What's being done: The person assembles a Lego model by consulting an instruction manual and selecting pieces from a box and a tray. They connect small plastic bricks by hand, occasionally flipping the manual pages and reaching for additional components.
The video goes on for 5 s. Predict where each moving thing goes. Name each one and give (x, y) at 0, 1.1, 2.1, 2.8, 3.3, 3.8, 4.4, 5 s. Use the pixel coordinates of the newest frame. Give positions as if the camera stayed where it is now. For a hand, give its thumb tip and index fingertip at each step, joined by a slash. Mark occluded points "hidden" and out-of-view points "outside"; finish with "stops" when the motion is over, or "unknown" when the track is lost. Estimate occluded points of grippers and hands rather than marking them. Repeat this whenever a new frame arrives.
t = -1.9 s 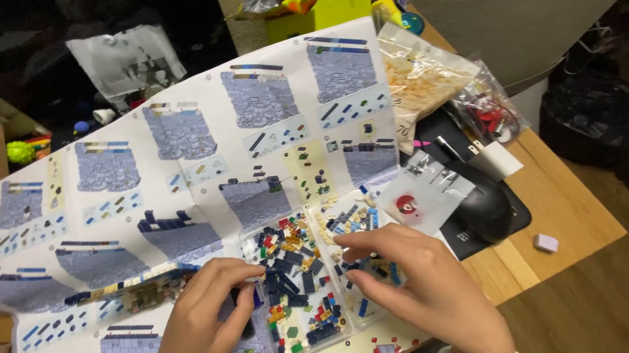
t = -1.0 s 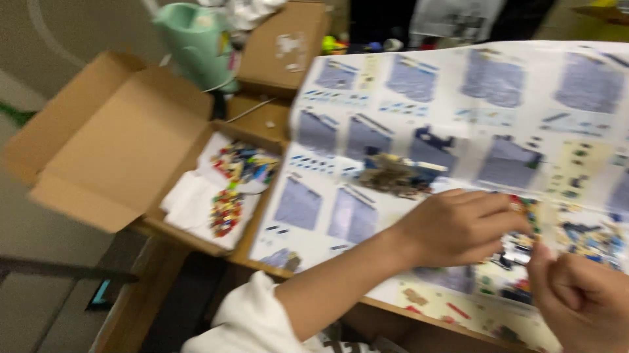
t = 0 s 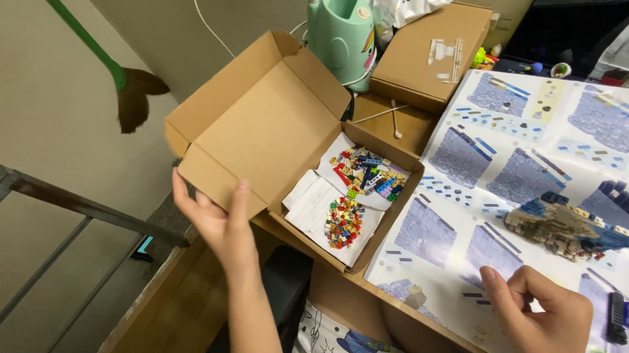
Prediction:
open cardboard box of bricks: (314, 172) (365, 198) (310, 172) (299, 194) (390, 240) (415, 259) (403, 231) (404, 233)
grid paper piece holding mixed bricks: (366, 172) (366, 172) (366, 172) (373, 205) (455, 286) (474, 306) (479, 271) (486, 256)
left hand: (242, 184)/(178, 170) (323, 263)/(358, 248) (261, 201)/(261, 200) (248, 237)/(241, 228) (333, 260)/(326, 251) (359, 262)/(358, 255) (350, 261)/(336, 243) (356, 265)/(342, 247)
right hand: (488, 271)/(518, 317) (475, 269)/(509, 310) (457, 274)/(469, 309) (469, 273)/(477, 303) (501, 319)/(491, 302) (505, 328)/(507, 322) outside/(494, 346) (515, 309)/(520, 316)

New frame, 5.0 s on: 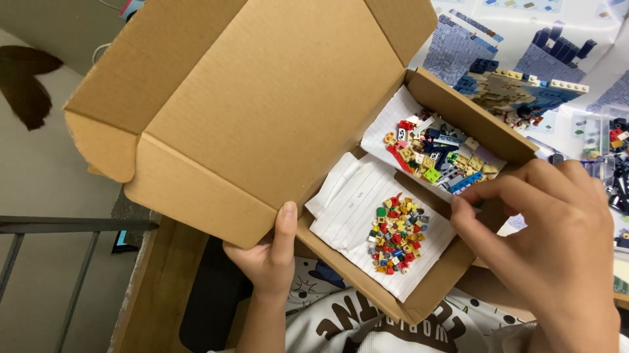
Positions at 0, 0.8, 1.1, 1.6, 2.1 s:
open cardboard box of bricks: (339, 152) (179, 125) (176, 117) (195, 108) (195, 108)
grid paper piece holding mixed bricks: (434, 152) (250, 103) (247, 93) (254, 94) (254, 94)
left hand: (288, 204)/(268, 189) (143, 181)/(125, 175) (153, 173)/(150, 178) (266, 269)/(226, 260) (446, 250)/(419, 206)
right hand: (462, 200)/(469, 205) (509, 212)/(504, 210) (583, 267)/(566, 269) outside outside

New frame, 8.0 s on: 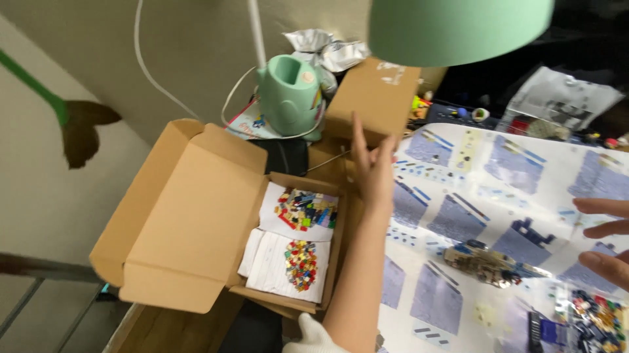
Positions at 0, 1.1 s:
closed taped cardboard box: (375, 98) (393, 103)
left hand: (393, 137)/(353, 112) (394, 145)/(355, 126)
right hand: (574, 252)/(577, 200) outside

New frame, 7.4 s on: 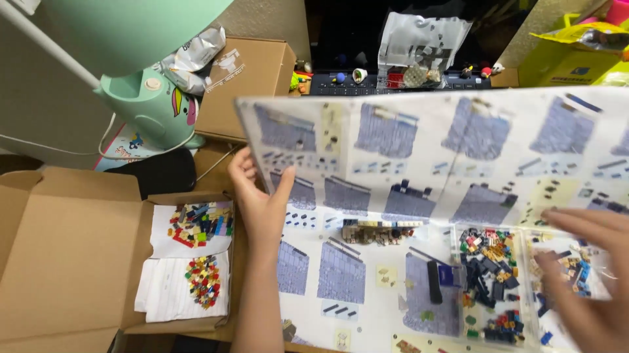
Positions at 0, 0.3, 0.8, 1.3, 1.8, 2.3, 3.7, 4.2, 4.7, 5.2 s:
large instruction sheet: (442, 211) (391, 168) stops
partly built Lego model: (379, 231) (379, 231) (378, 228) (398, 211) (386, 219) (380, 219) (364, 218) (362, 218) (379, 218) (386, 228)
left hand: (292, 173)/(251, 150) (283, 175)/(234, 152) (315, 252)/(315, 206) (336, 245)/(342, 221) (331, 259)/(338, 230) (332, 249)/(337, 221) (358, 236)/(336, 246) (354, 236)/(351, 234) (350, 246)/(347, 235) (347, 255)/(345, 237)
right hand: (537, 254)/(551, 208) (392, 252)/(390, 206) (397, 239)/(393, 216) (411, 210)/(406, 194) (398, 229)/(395, 212) (385, 236)/(378, 212) (346, 283)/(386, 260) (348, 280)/(378, 256) (372, 279)/(399, 253) (391, 251)/(418, 226)

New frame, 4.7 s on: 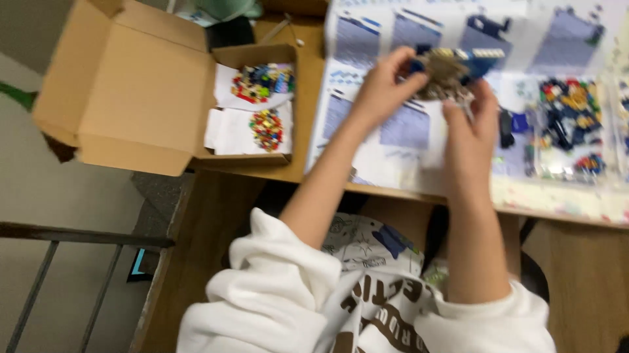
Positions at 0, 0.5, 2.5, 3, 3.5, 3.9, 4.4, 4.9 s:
partly built Lego model: (450, 72) (452, 68) (532, 56) (433, 81) (444, 80) stops
right hand: (449, 105)/(479, 80) (474, 71)/(508, 40) (555, 54)/(543, 40) (561, 69)/(586, 35) outside outside (617, 141)/(624, 136) (566, 139)/(572, 132)

